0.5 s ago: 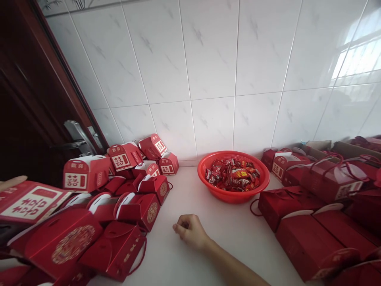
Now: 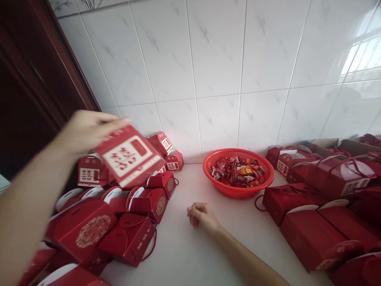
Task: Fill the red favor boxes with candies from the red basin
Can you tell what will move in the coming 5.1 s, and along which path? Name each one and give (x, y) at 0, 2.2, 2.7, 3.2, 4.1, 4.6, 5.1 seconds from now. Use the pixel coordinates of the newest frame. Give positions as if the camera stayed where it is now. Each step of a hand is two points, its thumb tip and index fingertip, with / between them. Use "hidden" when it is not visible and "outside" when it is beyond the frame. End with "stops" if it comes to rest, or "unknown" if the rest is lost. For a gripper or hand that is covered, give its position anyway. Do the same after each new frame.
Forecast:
red favor box with cord handles: (129, 156) (220, 214) (220, 214) (220, 214) (216, 216) stops

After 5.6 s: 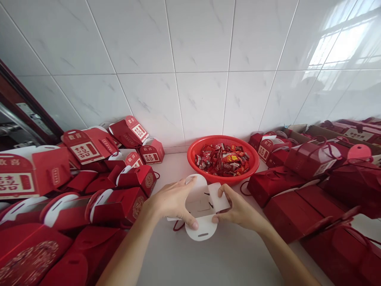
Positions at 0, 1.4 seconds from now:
left hand: (193, 225)/(197, 178) (203, 182)/(206, 172)
right hand: (212, 221)/(223, 199) (235, 168)/(233, 173)

